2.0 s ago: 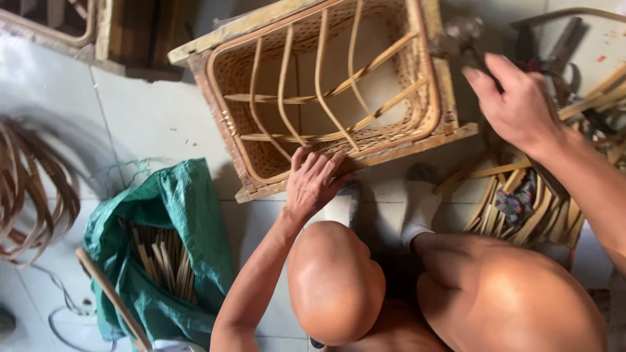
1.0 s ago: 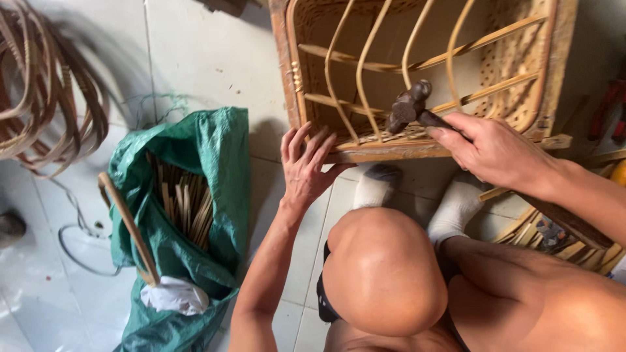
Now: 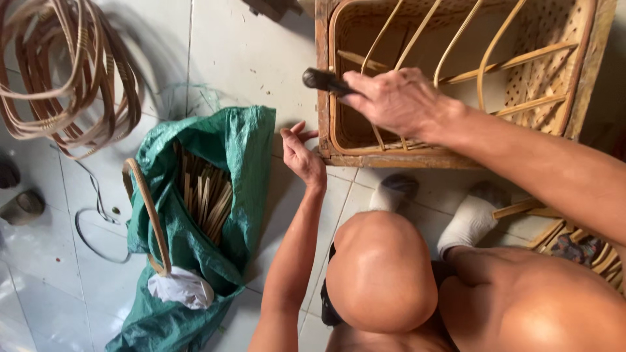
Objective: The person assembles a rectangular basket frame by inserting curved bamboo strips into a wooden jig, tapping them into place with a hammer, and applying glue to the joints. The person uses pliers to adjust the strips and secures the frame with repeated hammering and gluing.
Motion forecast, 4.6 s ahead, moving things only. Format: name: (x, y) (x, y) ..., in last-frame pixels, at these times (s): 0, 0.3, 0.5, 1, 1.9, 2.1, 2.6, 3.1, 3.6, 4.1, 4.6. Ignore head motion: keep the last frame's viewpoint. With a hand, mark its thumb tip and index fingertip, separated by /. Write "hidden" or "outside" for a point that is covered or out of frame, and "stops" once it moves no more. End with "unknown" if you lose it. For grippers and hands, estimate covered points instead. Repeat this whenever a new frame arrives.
woven basket in wooden jig: (458, 68) (468, 81) (462, 70) (458, 64) (511, 55) (482, 54) (506, 45) (492, 55) (500, 58) (468, 43) (517, 25)
hammer with dark wooden handle: (401, 110) (480, 162) (594, 208) (560, 221) (555, 188) (539, 200) stops
left hand: (284, 135)/(303, 124) (320, 129)/(316, 119) (386, 172)/(375, 143) (403, 157)/(407, 133) (410, 43)/(419, 22) outside outside/(380, 22) (405, 84)/(385, 89) (406, 85)/(389, 88) (397, 108)/(385, 86) (417, 165)/(419, 142)
right hand: (349, 102)/(349, 87) (448, 156)/(448, 127) (553, 186)/(565, 174) (504, 203)/(512, 171) (543, 181)/(563, 168) (551, 170)/(581, 156) (596, 83)/(588, 72) (553, 80)/(611, 48) (574, 70)/(595, 50) (554, 63)/(575, 43) outside

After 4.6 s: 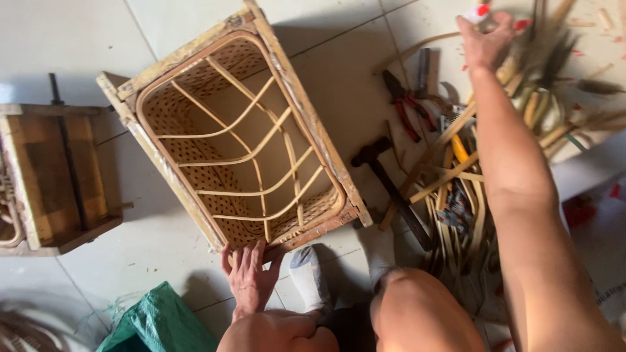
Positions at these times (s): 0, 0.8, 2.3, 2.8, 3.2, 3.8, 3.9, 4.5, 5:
woven basket in wooden jig: (240, 142) (249, 139) (259, 133) (256, 133) (257, 133) (258, 136) stops
small glue bottle with red nozzle: (474, 16) (214, 79) (141, 82) (167, 67) (183, 59) (211, 41) (218, 34) (228, 33) (282, 20)
left hand: (281, 250)/(264, 239) (171, 175)/(141, 168) (155, 125)/(132, 120) (157, 123)/(137, 120) (160, 123)/(138, 121) (161, 123)/(135, 121) (159, 122)/(137, 121) (163, 124)/(139, 123) (165, 123)/(140, 123)
right hand: (461, 19)/(493, 14) (234, 94)/(231, 65) (167, 69)/(156, 61) (192, 60)/(186, 51) (210, 50)/(210, 45) (238, 33)/(237, 30) (243, 29)/(241, 24) (250, 25)/(247, 19) (298, 35)/(297, 16)

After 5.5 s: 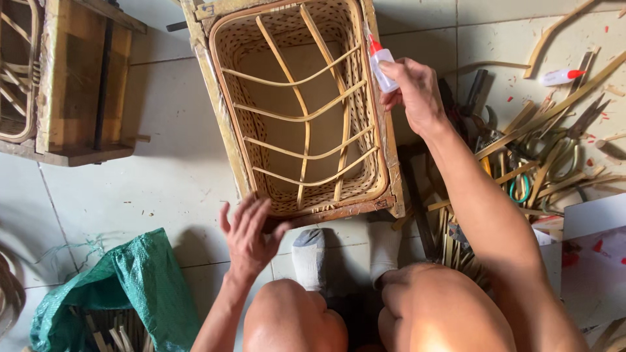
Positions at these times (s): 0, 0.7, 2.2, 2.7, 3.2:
small glue bottle with red nozzle: (383, 66) (386, 81) (402, 155) (401, 157) (405, 200)
left hand: (291, 221)/(268, 197) (250, 174)/(207, 148) (244, 137)/(212, 118) stops
right hand: (389, 66)/(383, 76) (392, 79)/(385, 87) (406, 153)/(398, 155) (408, 159)/(401, 163) (412, 201)/(403, 204)

